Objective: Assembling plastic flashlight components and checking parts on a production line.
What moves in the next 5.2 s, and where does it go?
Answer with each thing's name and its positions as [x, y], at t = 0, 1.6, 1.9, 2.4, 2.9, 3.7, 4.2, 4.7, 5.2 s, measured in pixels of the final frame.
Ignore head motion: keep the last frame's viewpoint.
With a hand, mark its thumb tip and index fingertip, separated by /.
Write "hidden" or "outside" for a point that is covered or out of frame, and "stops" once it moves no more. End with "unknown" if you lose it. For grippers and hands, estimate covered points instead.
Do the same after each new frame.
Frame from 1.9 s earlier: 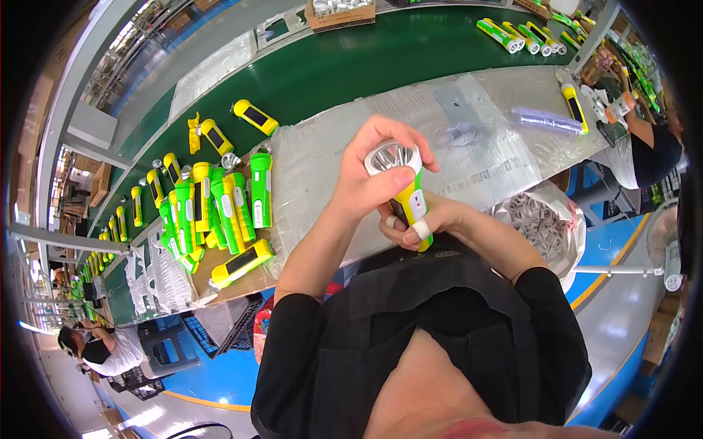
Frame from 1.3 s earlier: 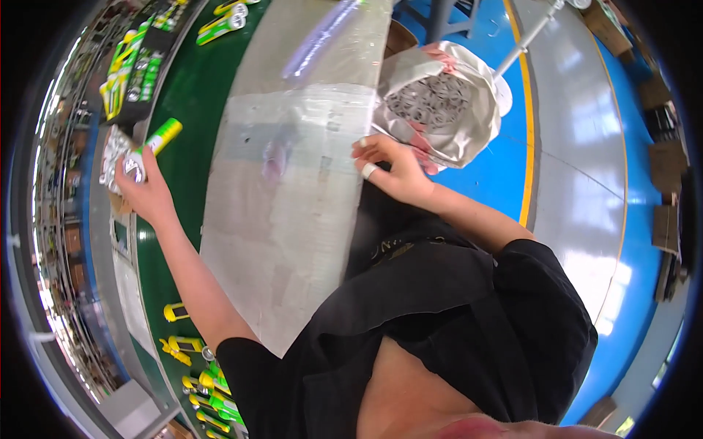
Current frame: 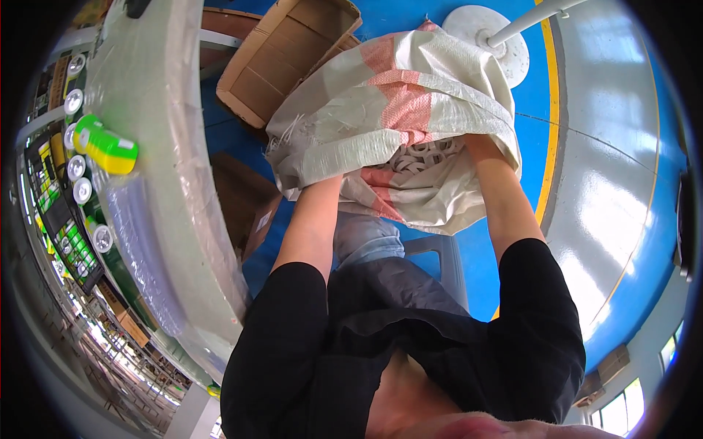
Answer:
bunch of white plastic rings: hidden [415, 181] [412, 181] [404, 157] [399, 166] [394, 159] [409, 203] [241, 393] [244, 399]
right hand: [434, 113]/[437, 87] [405, 161]/[409, 140] [402, 164]/[405, 144] [406, 142]/[406, 123] [379, 144]/[377, 125] [376, 155]/[358, 117] [400, 203]/[371, 164] [215, 385]/[150, 331] [238, 400]/[213, 391]

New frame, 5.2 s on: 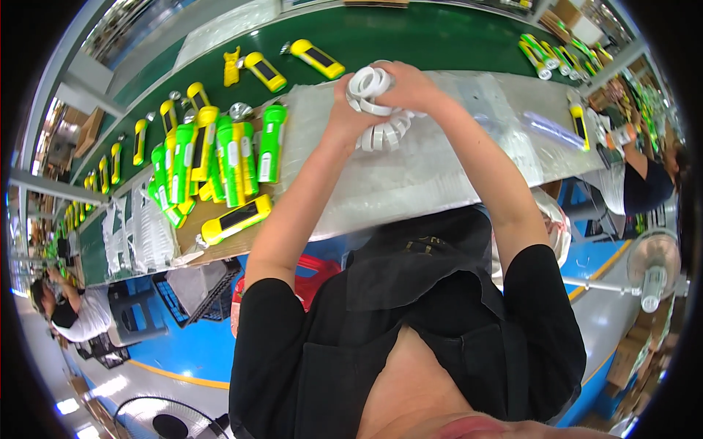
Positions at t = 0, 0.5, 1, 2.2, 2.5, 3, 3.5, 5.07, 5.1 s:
bunch of white plastic rings: [379, 108] [359, 122] [343, 129] stops
green and yellow flashlight: [579, 124] [579, 124] [579, 124] [573, 104] [576, 108] [531, 94] [447, 148] [433, 170] [437, 172]
left hand: [392, 114]/[354, 71] [361, 146]/[346, 92] [344, 153]/[333, 105] [418, 186]/[434, 164] [398, 170]/[410, 156] [445, 96]/[437, 78] [462, 138]/[458, 110] [450, 133]/[447, 125] [453, 140]/[455, 133]
right hand: [376, 99]/[372, 66] [383, 127]/[360, 83] [371, 73]/[359, 60] [566, 116]/[581, 120] [570, 119]/[577, 123] [535, 95]/[503, 88] [427, 176]/[421, 157] [420, 183]/[414, 166] [431, 198]/[420, 185]

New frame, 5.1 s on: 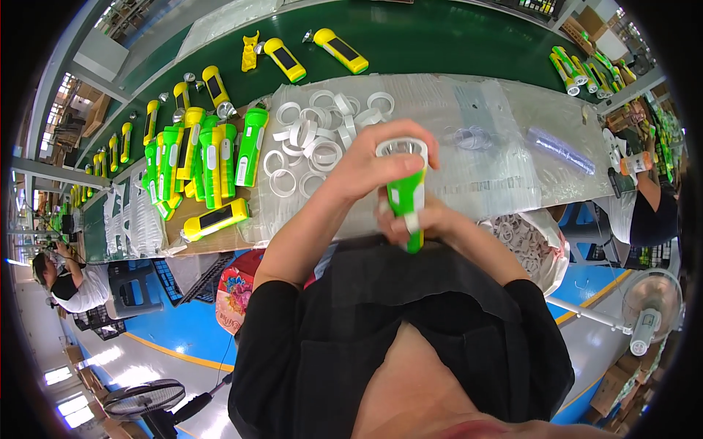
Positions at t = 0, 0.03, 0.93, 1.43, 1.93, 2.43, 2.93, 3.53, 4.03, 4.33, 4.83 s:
green and yellow flashlight: [406, 192] [407, 197] [425, 137] [491, 55] [534, 59] stops
left hand: [427, 156]/[429, 144] [425, 166]/[435, 154] [437, 128]/[421, 85] [454, 121]/[452, 91] [518, 141]/[517, 128] [533, 134]/[531, 130] [523, 124]/[527, 124] [529, 127]/[529, 125] [538, 129]/[538, 128] [534, 132]/[535, 133] [529, 134]/[529, 136]
right hand: [396, 201]/[393, 182] [403, 222]/[394, 205] [461, 119]/[440, 115] [503, 65]/[516, 50] [554, 135]/[559, 124] [550, 156]/[559, 137] [535, 149]/[552, 129] [526, 140]/[547, 129] [527, 142]/[551, 130] [529, 146]/[553, 134] [529, 149]/[553, 134]

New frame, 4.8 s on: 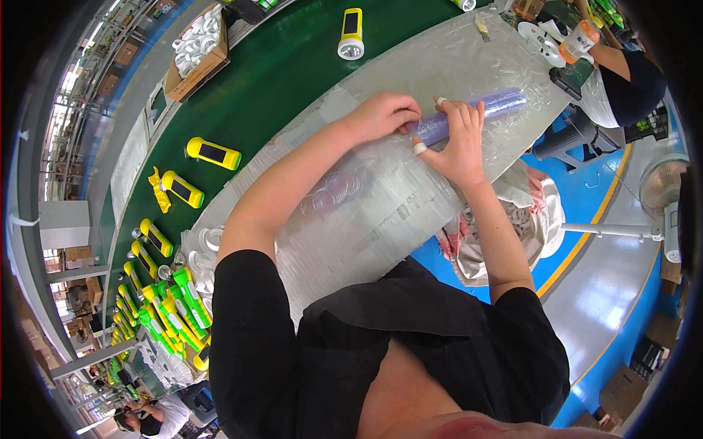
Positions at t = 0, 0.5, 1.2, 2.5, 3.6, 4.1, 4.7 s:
small stack of clear lenses: hidden hidden hidden [425, 140] [319, 213] [314, 210] [303, 213]
green and yellow flashlight: [214, 154] [214, 154] [214, 154] [214, 154] [214, 154] [214, 154] [248, 118]
left hand: [416, 117]/[418, 118] [434, 111]/[436, 106] [431, 104]/[426, 103] [425, 149]/[421, 128] [306, 207]/[306, 187] [318, 219]/[306, 191] [319, 247]/[283, 210]
right hand: [421, 140]/[440, 101] [422, 140]/[443, 96] [423, 135]/[433, 106] [422, 154]/[437, 106] [355, 196]/[347, 167] [317, 160]/[312, 130] [234, 132]/[239, 94]

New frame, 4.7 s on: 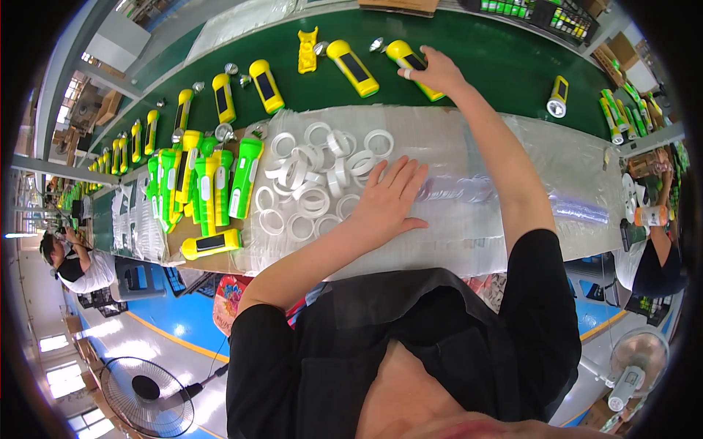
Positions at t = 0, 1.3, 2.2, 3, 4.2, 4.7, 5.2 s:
green and yellow flashlight: [415, 69] [415, 185] [430, 189] [427, 222] [418, 283] [438, 277] [404, 281]
yellow plastic shell piece: [308, 50] [313, 40] [289, 25] hidden hidden hidden hidden
clear round lens: hidden hidden hidden hidden hidden [409, 180] [410, 227]
left hand: [422, 219]/[426, 167] [320, 55]/[305, 49] [278, 52]/[272, 42] unknown
right hand: [403, 70]/[424, 46] [424, 178]/[406, 159] [430, 211]/[414, 171] [427, 179]/[414, 147] [430, 231]/[418, 205] [442, 229]/[432, 206] [404, 233]/[390, 208]

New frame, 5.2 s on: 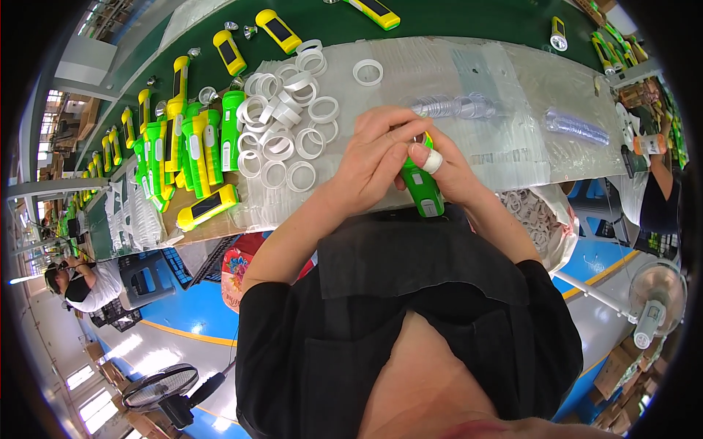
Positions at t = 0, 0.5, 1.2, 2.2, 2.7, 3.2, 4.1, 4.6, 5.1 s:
green and yellow flashlight: [422, 178] [396, 131] [381, 121] [392, 122] [400, 124] [400, 123] [403, 124] [429, 26] outside
clear round lens: [415, 136] [396, 99] [378, 88] [404, 83] hidden hidden [421, 86] [490, 33] [525, 9]
white plastic ring: [368, 72] [368, 72] [317, 56] [402, 86] [413, 79] [413, 79] [420, 91] [452, 15] [525, 8]
left hand: [404, 145]/[422, 121] [380, 70]/[370, 45] [332, 62]/[323, 43] [412, 121]/[405, 87] [423, 113]/[412, 82] [419, 113]/[407, 84] [424, 132]/[394, 47] [424, 52]/[421, 13] [366, 5]/outside
right hand: [410, 144]/[389, 126] [391, 104]/[381, 84] [370, 97]/[361, 76] [423, 104]/[399, 71] [404, 95]/[428, 67] [403, 102]/[434, 66] [413, 111]/[428, 83] [445, 3]/outside outside

